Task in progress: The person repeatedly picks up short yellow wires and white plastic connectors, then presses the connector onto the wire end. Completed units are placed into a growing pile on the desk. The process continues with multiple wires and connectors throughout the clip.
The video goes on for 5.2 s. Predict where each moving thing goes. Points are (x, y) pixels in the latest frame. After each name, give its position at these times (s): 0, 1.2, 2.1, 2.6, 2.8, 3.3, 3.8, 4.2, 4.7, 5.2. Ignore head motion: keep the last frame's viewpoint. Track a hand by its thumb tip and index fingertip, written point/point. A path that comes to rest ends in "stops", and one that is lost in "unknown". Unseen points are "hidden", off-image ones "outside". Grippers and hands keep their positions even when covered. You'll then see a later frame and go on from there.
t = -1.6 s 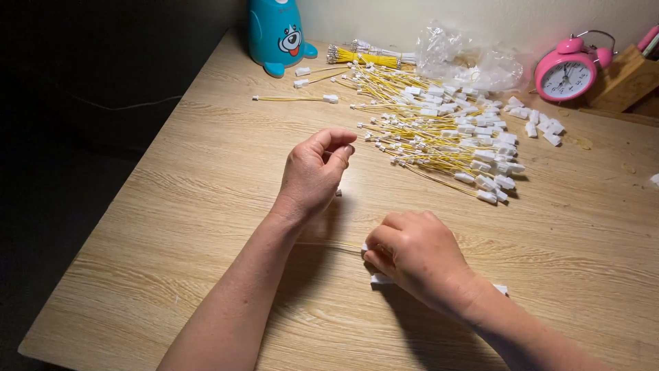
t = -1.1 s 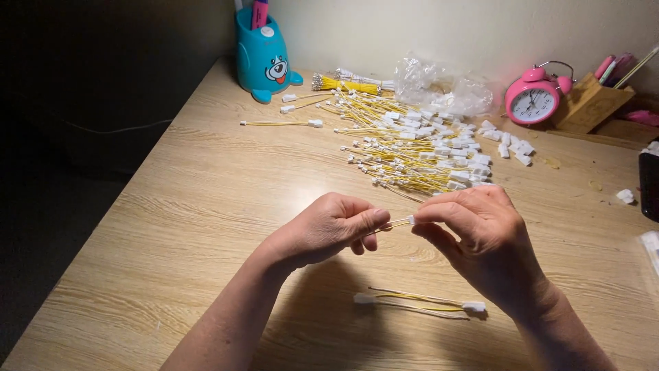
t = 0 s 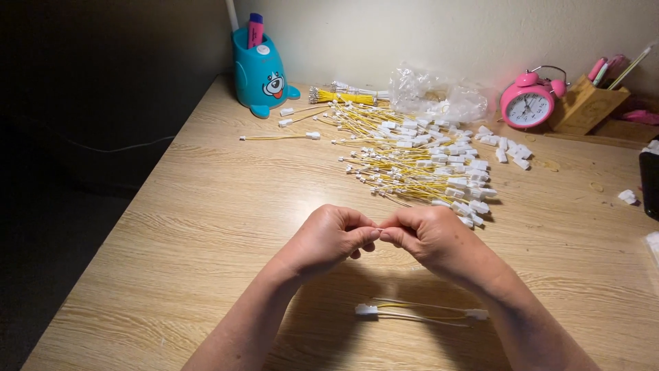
yellow and white wire pair with white plug: (417, 235) (425, 231) (424, 230) (436, 225) (439, 224) (442, 221) (448, 219) (447, 220) (448, 219) (453, 219)
tiny white plastic connector: (323, 224) (323, 224) (359, 214) (377, 214) (376, 214) (379, 214) (379, 218) stops
left hand: (380, 233)/(381, 235) (318, 194)/(325, 185) (355, 217)/(359, 208) (375, 217)/(378, 207) (373, 217)/(376, 206) (375, 212)/(381, 213) (375, 213)/(379, 221) (375, 214)/(379, 223) stops
right hand: (383, 233)/(379, 238) (391, 226)/(387, 228) (387, 230)/(382, 227) (399, 220)/(395, 220) (399, 219)/(395, 223) (399, 216)/(398, 221) (399, 216)/(402, 222) (401, 218)/(402, 224) (400, 218)/(401, 225) (402, 217)/(411, 230)

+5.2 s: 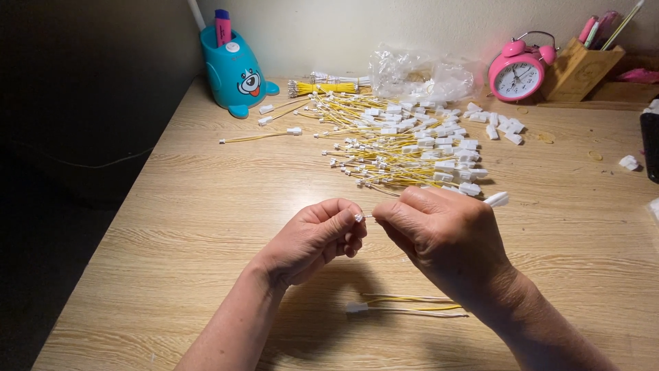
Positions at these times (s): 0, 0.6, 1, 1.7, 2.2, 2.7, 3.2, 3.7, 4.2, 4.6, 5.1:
yellow and white wire pair with white plug: (432, 208) (435, 209) (437, 208) (431, 213) (430, 216) (427, 220) (427, 219) (416, 221) (419, 208) (429, 212) (431, 210)
right hand: (376, 212)/(388, 225) (384, 205)/(397, 228) (384, 208)/(393, 226) (370, 218)/(384, 217) (377, 213)/(384, 222) (375, 217)/(382, 225) (373, 218)/(379, 220) (377, 233)/(370, 223) (376, 219)/(379, 215) (387, 215)/(387, 219) (390, 213)/(393, 219)

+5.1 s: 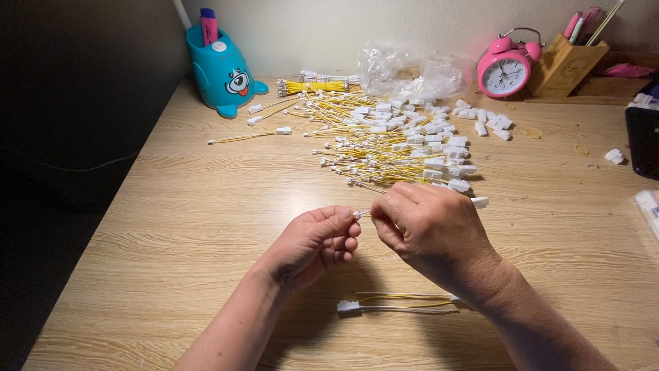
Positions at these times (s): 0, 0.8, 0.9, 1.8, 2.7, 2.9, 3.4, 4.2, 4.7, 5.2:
yellow and white wire pair with white plug: (422, 208) (425, 209) (424, 209) (425, 207) (391, 207) stops
yellow and white wire pair with white plug: (412, 295) (412, 295) (412, 295) (412, 295) (412, 295) (412, 295) (413, 294) (394, 229) (404, 203) (413, 214)
tiny white plastic connector: (356, 215) (358, 217) (359, 217) (359, 216) (351, 185) (351, 185) (351, 185) (351, 185) hidden hidden
left hand: (355, 215)/(354, 223) (355, 215)/(355, 224) (355, 216)/(356, 224) (355, 213)/(356, 221) (355, 214)/(354, 207) (348, 212)/(351, 204) (352, 219)/(356, 210) (355, 204)/(363, 203) (364, 189)/(370, 183) (393, 89)/(417, 79)
right hand: (381, 213)/(384, 219) (382, 212)/(386, 221) (383, 212)/(388, 222) (363, 215)/(380, 219) (397, 162)/(398, 147) (423, 276)/(412, 249) (460, 300)/(454, 291) (430, 246)/(422, 244) (377, 196)/(377, 205) (390, 211)/(394, 219)

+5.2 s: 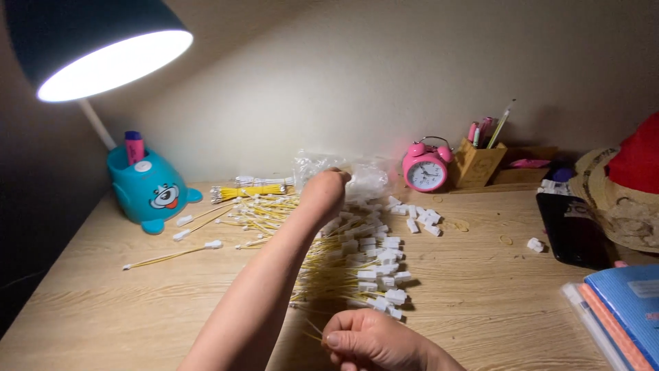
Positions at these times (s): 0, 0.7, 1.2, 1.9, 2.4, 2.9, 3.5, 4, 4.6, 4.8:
yellow and white wire pair with white plug: (345, 348) (322, 341) (322, 346) (338, 353) (344, 352) (333, 365) outside outside outside outside
left hand: (327, 191)/(350, 178) (341, 182)/(343, 188) (350, 177)/(344, 177) (343, 189)/(348, 189) (354, 166)/(353, 165) (222, 339)/(225, 334) (235, 353)/(238, 350) (246, 338)/(257, 330) (264, 354)/(275, 345) (271, 354)/(280, 346)
right hand: (325, 338)/(332, 346) (323, 344)/(323, 345) (324, 345)/(324, 348) (327, 344)/(330, 351) (324, 342)/(328, 347) (317, 355)/(319, 360) (316, 362)/(316, 367) (315, 360)/(315, 362) (303, 358)/(310, 365) (297, 359)/(300, 364)

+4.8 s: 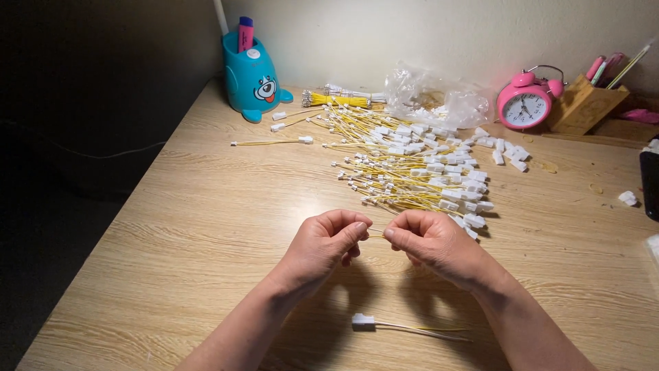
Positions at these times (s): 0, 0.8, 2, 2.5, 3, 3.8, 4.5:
yellow and white wire pair with white plug: (404, 241) (416, 255) (423, 249) (423, 249) (423, 250) stops
tiny white plastic connector: hidden (365, 224) (374, 233) (375, 234) (376, 235) (375, 236) (378, 240)
left hand: (365, 223)/(370, 221) (359, 219)/(368, 219) (373, 232)/(372, 220) (374, 234)/(372, 222) (376, 236)/(374, 225) (374, 236)/(374, 223) (378, 241)/(377, 227)
right hand: (386, 233)/(387, 238) (390, 233)/(389, 238) (389, 240)/(392, 244) (390, 239)/(392, 242) (393, 241)/(396, 245) stops

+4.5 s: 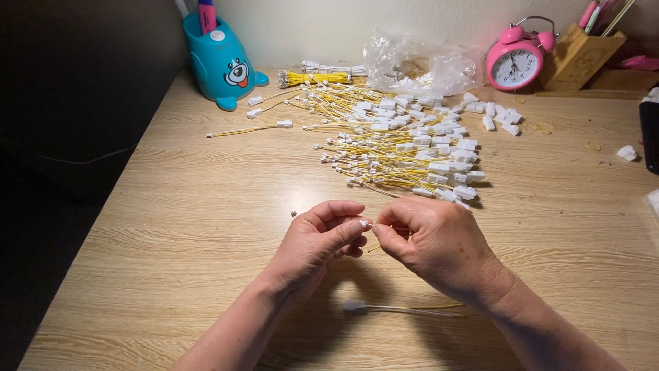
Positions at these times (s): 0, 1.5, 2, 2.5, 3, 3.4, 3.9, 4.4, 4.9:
yellow and white wire pair with white plug: (414, 231) (415, 219) (418, 203) (417, 204) (418, 204) (418, 204) (419, 204) (425, 223) (390, 193)
tiny white plastic connector: (364, 223) (354, 210) (361, 216) (361, 216) (360, 216) (361, 216) (362, 217) (363, 221) (327, 194)
left hand: (362, 224)/(362, 209) (351, 212)/(355, 215) (358, 218)/(362, 220) (357, 217)/(361, 220) (357, 218)/(363, 220) (358, 218)/(363, 221) (358, 218)/(362, 222) (362, 220)/(367, 229) (324, 196)/(325, 200)
right hand: (377, 225)/(380, 232) (367, 236)/(364, 234) (374, 213)/(380, 218) (375, 213)/(380, 215) (373, 213)/(378, 217) (374, 213)/(381, 218) (375, 212)/(386, 220) (368, 219)/(378, 224) (405, 198)/(406, 196)

